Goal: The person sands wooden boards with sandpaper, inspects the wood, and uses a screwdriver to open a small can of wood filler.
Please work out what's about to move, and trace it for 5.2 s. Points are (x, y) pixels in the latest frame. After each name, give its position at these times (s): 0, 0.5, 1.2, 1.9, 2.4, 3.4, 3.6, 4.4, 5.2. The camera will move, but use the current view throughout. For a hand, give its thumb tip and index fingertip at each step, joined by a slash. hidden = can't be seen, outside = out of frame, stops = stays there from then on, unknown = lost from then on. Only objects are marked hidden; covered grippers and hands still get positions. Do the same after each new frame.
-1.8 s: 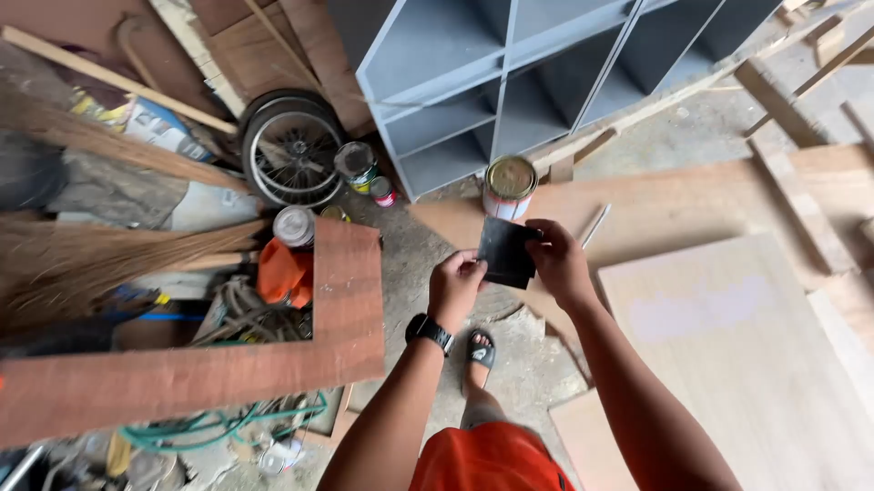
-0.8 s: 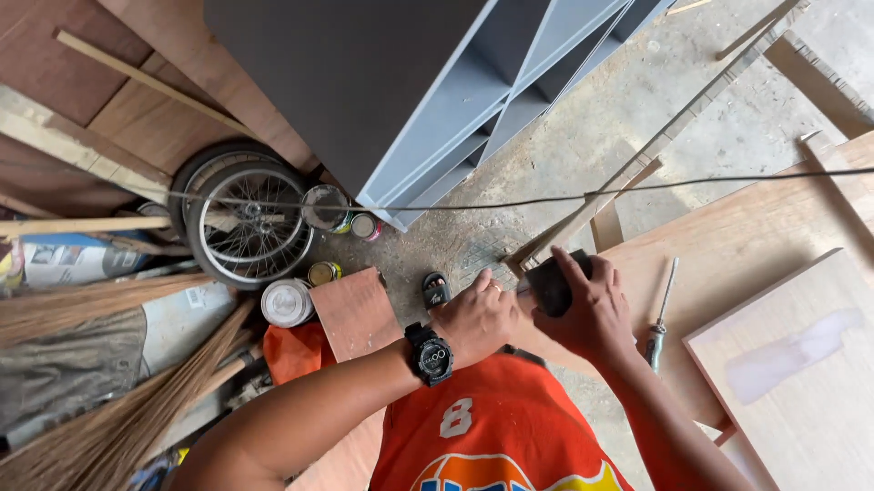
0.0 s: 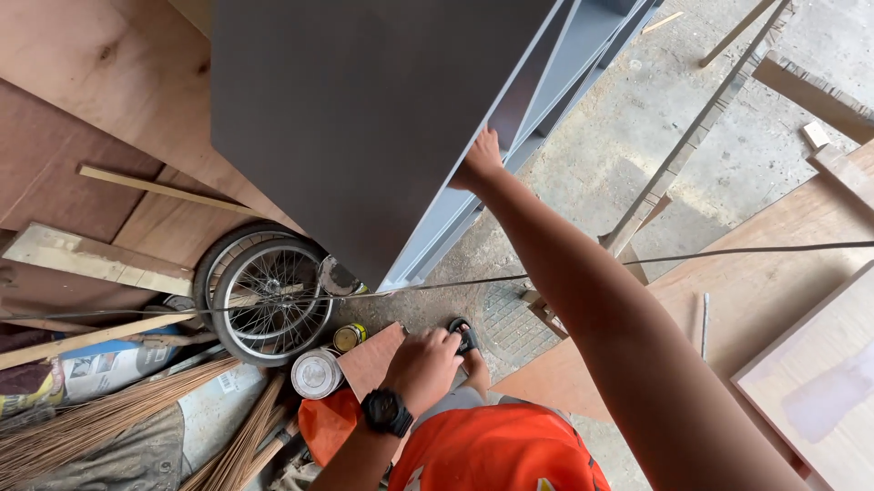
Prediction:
screwdriver with green handle: (705, 330) (705, 330) (687, 340) (624, 329) (484, 215) (442, 191) stops
small red tube with pale cap: hidden hidden (655, 377) (605, 359) (468, 228) hidden hidden (406, 209) (406, 209)
left hand: (459, 358)/(450, 354) (468, 378)/(465, 368) (628, 387)/(661, 363) (618, 373)/(610, 352) (464, 240)/(470, 220) (432, 206)/(431, 194) (428, 214)/(434, 203) (668, 344)/(672, 340) (789, 489)/(769, 469)
right hand: (437, 163)/(440, 127) (440, 174)/(444, 102) (670, 386)/(688, 375) (635, 380)/(638, 361) (514, 248)/(511, 230) (521, 223)/(522, 218) (542, 255)/(543, 253) (609, 331)/(605, 330) outside

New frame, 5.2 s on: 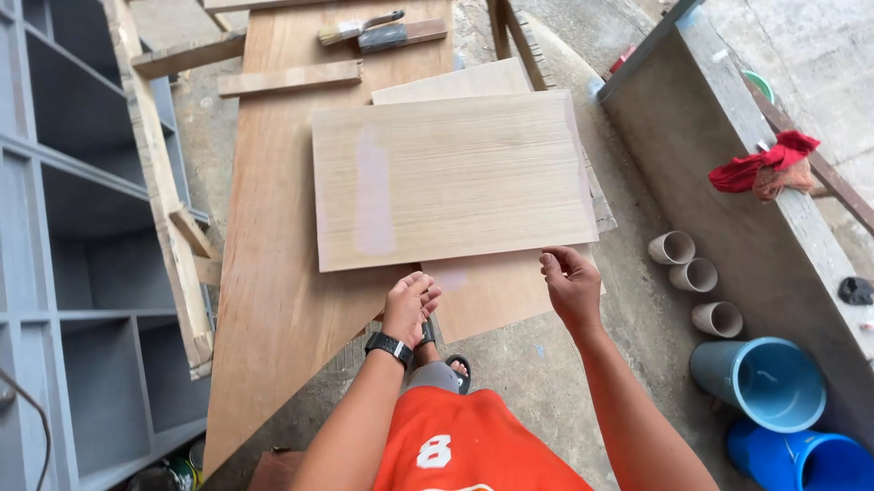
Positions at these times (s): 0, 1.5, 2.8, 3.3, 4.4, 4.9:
wooden board with long pink filler patch: (453, 179) (442, 198) (415, 228) (409, 229) (543, 28) outside
left hand: (428, 277)/(423, 274) (468, 257)/(452, 250) (404, 292)/(404, 298) (425, 294)/(419, 272) (636, 47)/(607, 46) outside
right hand: (547, 256)/(544, 251) (543, 112)/(532, 99) (541, 141)/(559, 176) (555, 128)/(566, 159) outside outside

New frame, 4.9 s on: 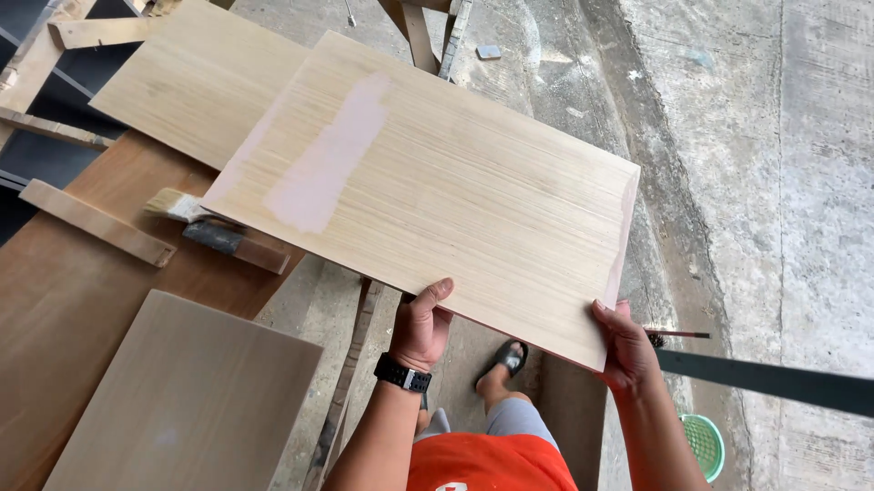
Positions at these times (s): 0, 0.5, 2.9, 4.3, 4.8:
wooden board with long pink filler patch: (430, 198) (429, 24) outside outside outside
long light wooden board: (198, 82) (198, 82) (198, 82) (331, 153) (320, 197)
left hand: (453, 278)/(435, 255) (471, 152)/(442, 148) (418, 57)/(412, 72) (404, 311)/(431, 307) (407, 348)/(440, 341)
right hand: (592, 299)/(588, 296) (569, 106)/(563, 114) outside (368, 107)/(361, 92) (351, 130)/(347, 133)

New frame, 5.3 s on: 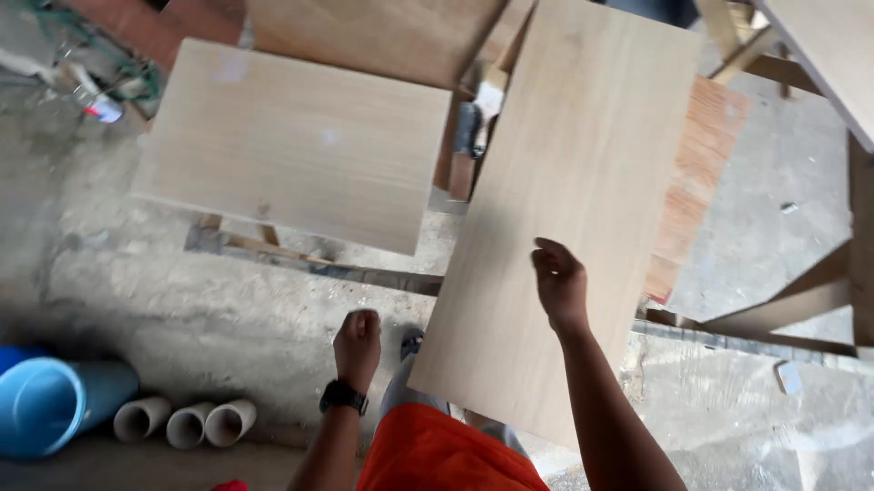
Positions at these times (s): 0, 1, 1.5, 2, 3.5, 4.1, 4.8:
wooden board with small filler spots: (298, 143) (268, 134) (413, 71) (612, 246) outside outside outside
left hand: (374, 312)/(375, 315) (252, 205)/(264, 198) (417, 211)/(411, 176) (518, 304)/(532, 266) (521, 335)/(524, 334) (549, 340)/(555, 339) (567, 356)/(571, 355)
right hand: (538, 256)/(538, 243) (429, 181)/(428, 203) (558, 269)/(583, 251) (689, 482)/(688, 483) (794, 378)/(791, 378) (774, 385)/(741, 377) (763, 368)/(748, 365)

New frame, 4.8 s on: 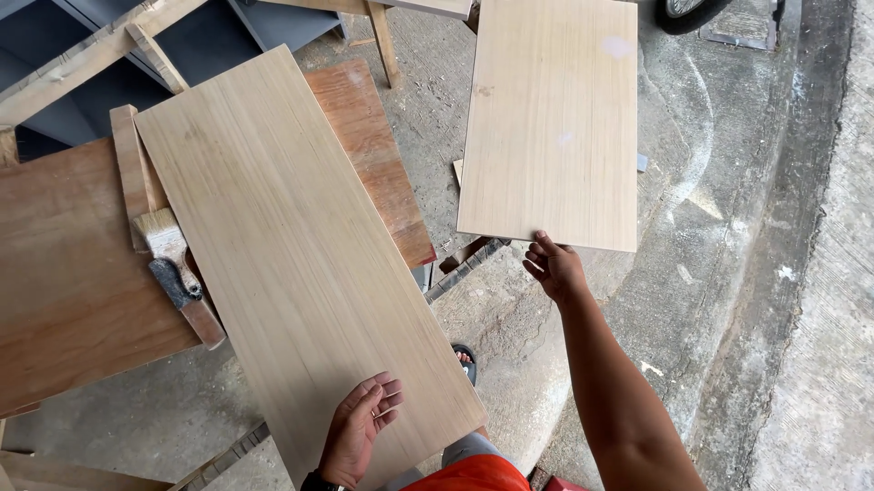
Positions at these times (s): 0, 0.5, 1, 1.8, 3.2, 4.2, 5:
wooden board with small filler spots: (553, 120) (555, 121) (555, 121) (550, 128) (551, 129) (534, 130) (534, 130)
left hand: (377, 387)/(390, 375) (368, 385)/(380, 374) (391, 385)/(398, 377) (407, 398)/(408, 384) (420, 389)/(420, 380) (342, 451)/(327, 420) outside/(299, 475)
right hand: (538, 231)/(533, 235) (504, 293)/(501, 299) (518, 299)/(511, 313) (571, 277)/(602, 242) (560, 281)/(573, 233) (369, 394)/(350, 357) (251, 366)/(236, 333)

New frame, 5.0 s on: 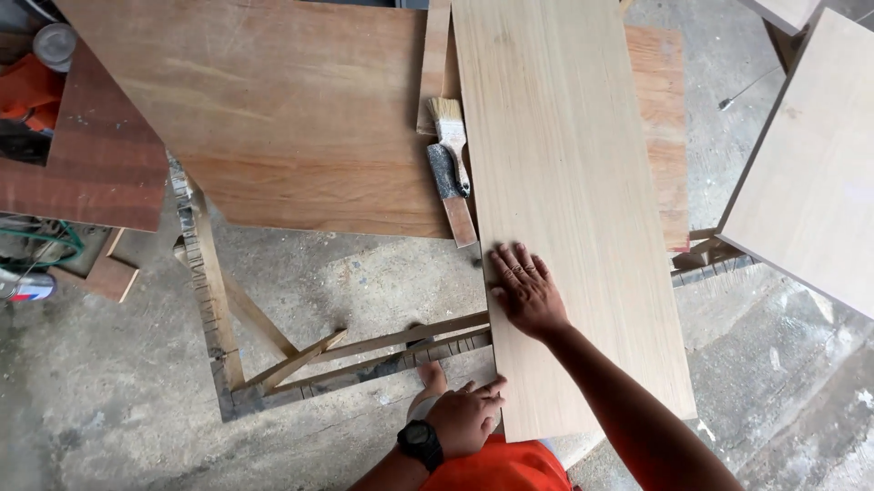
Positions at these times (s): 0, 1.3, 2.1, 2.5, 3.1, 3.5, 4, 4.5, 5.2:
wooden sanding block with dark sandpaper: (451, 194) (451, 194) (451, 194) (451, 194) (439, 166) (421, 184) (438, 205) stops
left hand: (489, 421)/(505, 403) (496, 425)/(504, 423) (505, 434)/(501, 426) (501, 430)/(495, 441) (495, 430)/(500, 413) (462, 420)/(458, 394) (448, 411)/(462, 394) (421, 423)/(431, 410) (108, 427)/(136, 456)
right hand: (497, 286)/(495, 250) (497, 174)/(495, 142) (489, 252)/(483, 239) (469, 228)/(460, 221) (420, 201)/(417, 180) (421, 202)/(415, 174) (441, 279)/(440, 267) (482, 359)/(475, 350) outside/(97, 451)

